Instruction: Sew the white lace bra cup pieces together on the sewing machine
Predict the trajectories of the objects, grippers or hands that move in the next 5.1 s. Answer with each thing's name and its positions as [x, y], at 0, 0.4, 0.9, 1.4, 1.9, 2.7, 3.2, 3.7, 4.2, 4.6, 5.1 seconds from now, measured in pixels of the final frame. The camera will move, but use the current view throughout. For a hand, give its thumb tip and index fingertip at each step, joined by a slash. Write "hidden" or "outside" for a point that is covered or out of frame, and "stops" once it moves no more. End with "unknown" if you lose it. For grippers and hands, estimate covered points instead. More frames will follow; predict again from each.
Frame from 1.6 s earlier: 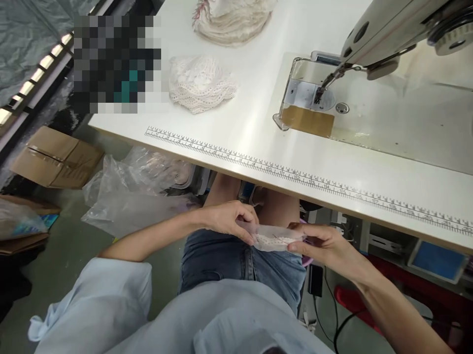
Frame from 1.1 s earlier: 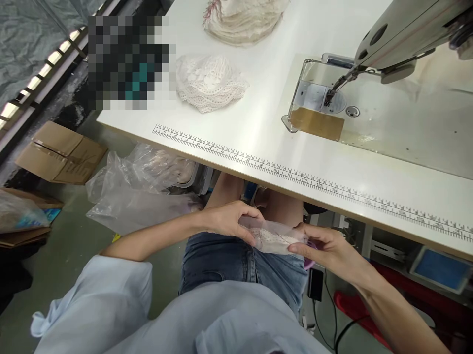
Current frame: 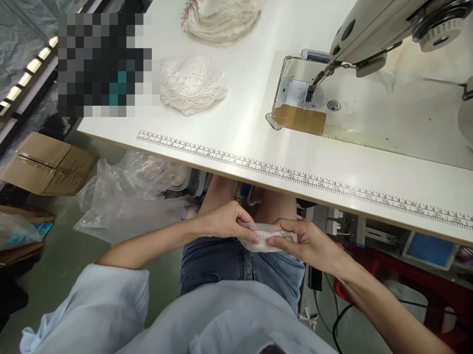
white lace and mesh bra cup piece: [265, 238] [263, 238] [263, 242] [260, 242] [261, 241] [256, 244] [251, 242] [251, 242] [252, 239] [252, 243] [254, 243]
left hand: [262, 244]/[257, 240] [265, 242]/[257, 241] [253, 251]/[259, 243] [260, 253]/[257, 244] [258, 251]/[251, 244] [244, 254]/[248, 245] [252, 247]/[244, 243] [253, 249]/[248, 243] [255, 246]/[245, 243] [256, 249]/[249, 244] [255, 252]/[252, 250]
right hand: [267, 239]/[273, 245] [266, 238]/[272, 245] [265, 240]/[271, 249] [260, 240]/[268, 249] [259, 242]/[265, 247] [259, 245]/[261, 249] [252, 245]/[255, 246] [251, 244]/[257, 247] [254, 241]/[258, 243] [255, 245]/[260, 248] [257, 251]/[256, 248]

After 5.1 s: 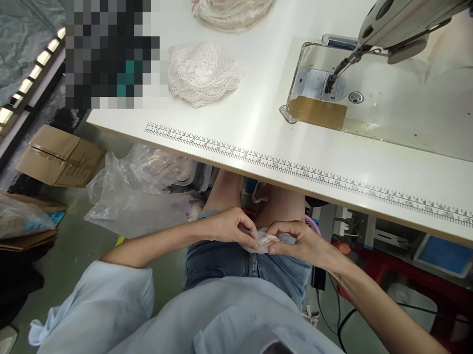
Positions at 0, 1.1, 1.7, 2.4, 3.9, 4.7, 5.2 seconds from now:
left hand: [263, 250]/[260, 248] [258, 251]/[254, 248] [254, 249]/[252, 247] [257, 249]/[252, 248] [255, 249]/[248, 249] [264, 253]/[257, 250] [266, 252]/[260, 250]

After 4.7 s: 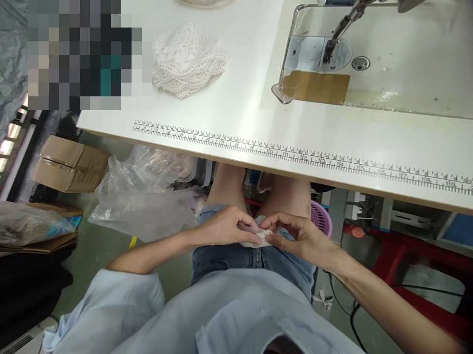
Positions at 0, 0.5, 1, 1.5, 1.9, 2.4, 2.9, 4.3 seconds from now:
left hand: [265, 244]/[259, 241] [266, 243]/[261, 241] [269, 244]/[261, 242] [269, 244]/[260, 243] [270, 242]/[256, 243] [268, 243]/[255, 242] [255, 241]/[254, 237] [257, 235]/[253, 233]
right hand: [264, 235]/[259, 230] [261, 238]/[266, 240] [265, 236]/[268, 240] [264, 243]/[268, 242] [266, 239]/[270, 242] [265, 238]/[268, 239] [269, 235]/[273, 238] [266, 233]/[269, 227]

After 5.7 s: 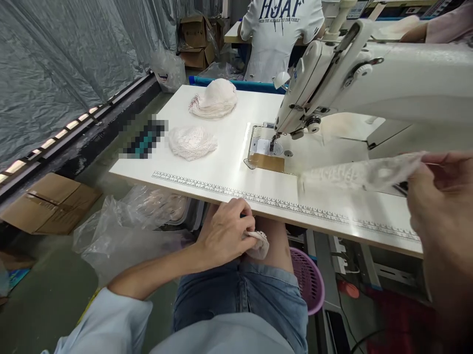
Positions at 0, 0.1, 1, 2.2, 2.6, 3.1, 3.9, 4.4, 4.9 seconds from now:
white lace and mesh bra cup piece: [258, 245] [262, 244] [261, 245] [266, 257] [265, 256] [262, 253] [266, 259] stops
left hand: [254, 234]/[249, 235] [257, 240]/[253, 239] [269, 250]/[263, 248] [274, 258]/[266, 261] [275, 258]/[270, 260] [270, 255]/[271, 256] [270, 252]/[269, 257] [280, 263]/[274, 263] [291, 264]/[277, 261]

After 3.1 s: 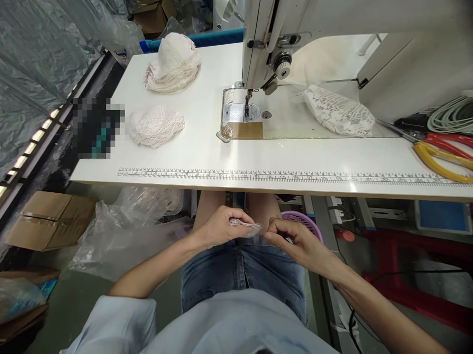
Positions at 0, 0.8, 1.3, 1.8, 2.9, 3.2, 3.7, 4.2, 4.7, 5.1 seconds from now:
left hand: [255, 229]/[257, 229] [254, 226]/[256, 230] [265, 234]/[261, 234] [274, 234]/[263, 232] [263, 233]/[265, 225] [252, 237]/[253, 229] [253, 230]/[252, 232] [256, 235]/[257, 231] stops
right hand: [266, 231]/[275, 244] [264, 227]/[258, 231] [271, 221]/[270, 229] [303, 235]/[295, 232] [260, 237]/[263, 244] [258, 239]/[265, 245] [260, 237]/[260, 224] [257, 230]/[257, 226] [257, 229]/[257, 226] [259, 230]/[259, 235]

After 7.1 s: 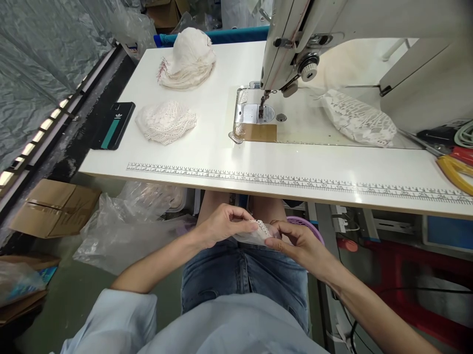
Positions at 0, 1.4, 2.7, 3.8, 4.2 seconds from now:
white lace and mesh bra cup piece: [255, 233] [235, 149] [239, 115] [236, 108] [238, 110]
left hand: [262, 227]/[257, 228] [260, 122]/[257, 129] [248, 114]/[254, 116] [250, 117]/[252, 128] [246, 119]/[248, 131]
right hand: [264, 239]/[268, 243] [280, 127]/[261, 129] [271, 130]/[261, 122] [270, 130]/[264, 121] [269, 131]/[264, 125]

